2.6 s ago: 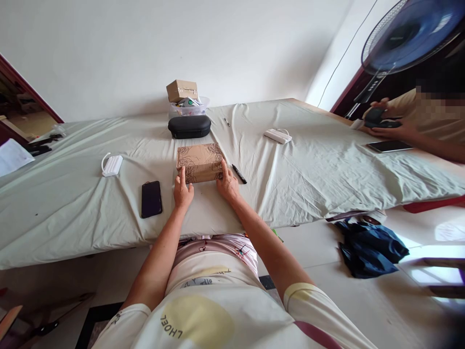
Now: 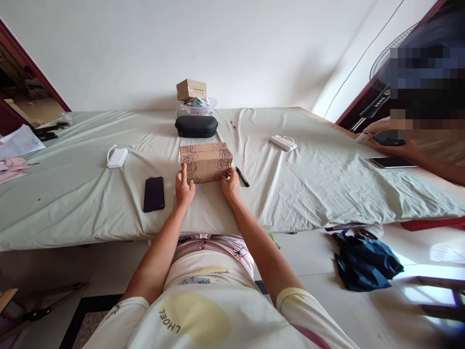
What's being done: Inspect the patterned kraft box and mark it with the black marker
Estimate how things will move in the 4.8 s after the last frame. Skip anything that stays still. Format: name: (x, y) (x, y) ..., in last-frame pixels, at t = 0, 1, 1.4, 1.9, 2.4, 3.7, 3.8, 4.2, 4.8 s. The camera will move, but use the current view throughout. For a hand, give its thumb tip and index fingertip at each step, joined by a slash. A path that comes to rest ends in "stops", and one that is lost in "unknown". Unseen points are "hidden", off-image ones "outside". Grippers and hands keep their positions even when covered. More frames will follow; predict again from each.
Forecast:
black marker: (242, 176) (242, 176) (242, 176) (242, 176) (242, 176) (224, 177) (223, 177) (219, 178) (240, 163)
left hand: (190, 181)/(184, 164) (191, 180)/(177, 167) (192, 183)/(180, 169) (192, 183)/(180, 169) (189, 183)/(180, 170) (182, 182)/(184, 180) stops
right hand: (224, 177)/(229, 165) (222, 168)/(234, 155) (217, 164)/(226, 155) (221, 164)/(226, 157) (239, 174)/(246, 164) (227, 182)/(222, 178) (226, 181)/(221, 176) (223, 182)/(219, 177) (239, 168)/(239, 162)

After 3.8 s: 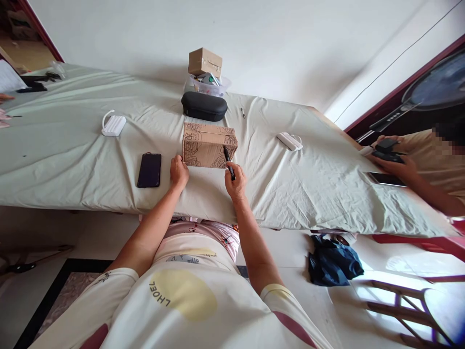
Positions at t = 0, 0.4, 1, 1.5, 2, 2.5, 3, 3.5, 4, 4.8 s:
black marker: (229, 163) (222, 164) (245, 153) (240, 160) (244, 164) stops
dark smartphone: (150, 170) (150, 170) (150, 170) (150, 170) (150, 170) (151, 168) (152, 167) (161, 155) (216, 160) (204, 158)
left hand: (181, 164)/(184, 161) (182, 163)/(185, 161) (182, 162)/(184, 159) (181, 163)/(182, 162) (182, 165)/(184, 161) (145, 163)/(140, 166) (162, 173)/(144, 169) (169, 171)/(147, 159) (223, 177)/(204, 159) (212, 172)/(189, 157)
right hand: (228, 170)/(224, 163) (224, 170)/(221, 164) (242, 159)/(243, 152) (237, 166)/(236, 161) (230, 168)/(226, 162) (229, 169)/(225, 166) (229, 170)/(225, 167) (229, 174)/(225, 171) (215, 197)/(219, 180) (220, 191)/(220, 184)

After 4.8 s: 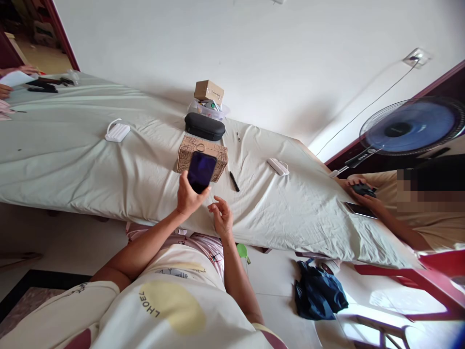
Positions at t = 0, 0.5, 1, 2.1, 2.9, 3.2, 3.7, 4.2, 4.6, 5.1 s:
patterned kraft cardboard box: (203, 154) (203, 154) (202, 159) (204, 162) stops
dark smartphone: (201, 172) (145, 167) (146, 170) (143, 173) stops
left hand: (206, 186)/(187, 169) (153, 176)/(137, 168) (154, 172)/(142, 165) (184, 177)/(183, 171) stops
right hand: (213, 204)/(212, 198) (231, 166)/(232, 160) (222, 170)/(221, 164) (218, 182)/(220, 184) (229, 177)/(228, 185) (224, 176)/(230, 170) stops

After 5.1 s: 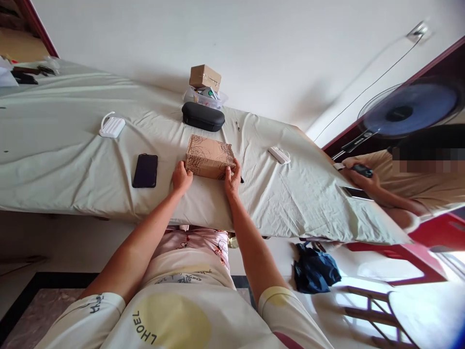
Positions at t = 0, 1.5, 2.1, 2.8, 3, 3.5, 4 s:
left hand: (187, 172)/(187, 166) (187, 172)/(187, 166) (185, 171)/(185, 166) (183, 171)/(181, 163) (183, 170)/(175, 155) (206, 177)/(200, 160) (199, 173)/(195, 158)
right hand: (229, 167)/(234, 158) (228, 166)/(233, 158) (227, 168)/(231, 159) (223, 170)/(229, 160) (219, 173)/(221, 163) (205, 180)/(203, 169) unknown

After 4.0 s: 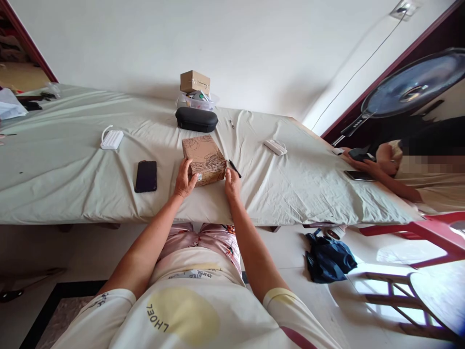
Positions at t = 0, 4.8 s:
left hand: (196, 173)/(191, 160) (192, 177)/(194, 177)

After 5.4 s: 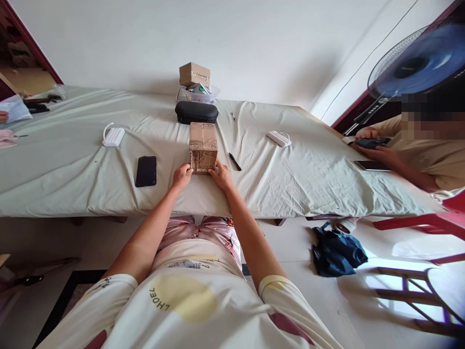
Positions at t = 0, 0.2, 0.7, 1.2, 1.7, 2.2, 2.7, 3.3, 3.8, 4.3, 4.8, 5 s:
patterned kraft cardboard box: (203, 148) (201, 147) (201, 145) (204, 146) (209, 152) (203, 156) (201, 155) (204, 154) (201, 152) (205, 158) (205, 152) (205, 152)
left hand: (191, 170)/(190, 173) (191, 169)/(187, 172) (190, 166)/(187, 171) (190, 163)/(186, 168) (183, 162)/(181, 168) (174, 159)/(179, 162) (181, 160)/(180, 154) (197, 173)/(178, 155) (195, 167)/(172, 153) (176, 155)/(177, 154) (183, 167)/(183, 167) (183, 168)/(183, 167)
right hand: (208, 170)/(213, 155) (208, 170)/(213, 156) (208, 167)/(213, 154) (216, 162)/(217, 153) (235, 157)/(233, 157) (227, 159)/(226, 160) (220, 168)/(222, 164) (211, 172)/(226, 161) (215, 167)/(228, 153) (230, 154)/(233, 150) (221, 171)/(223, 168) (222, 172)/(223, 168)

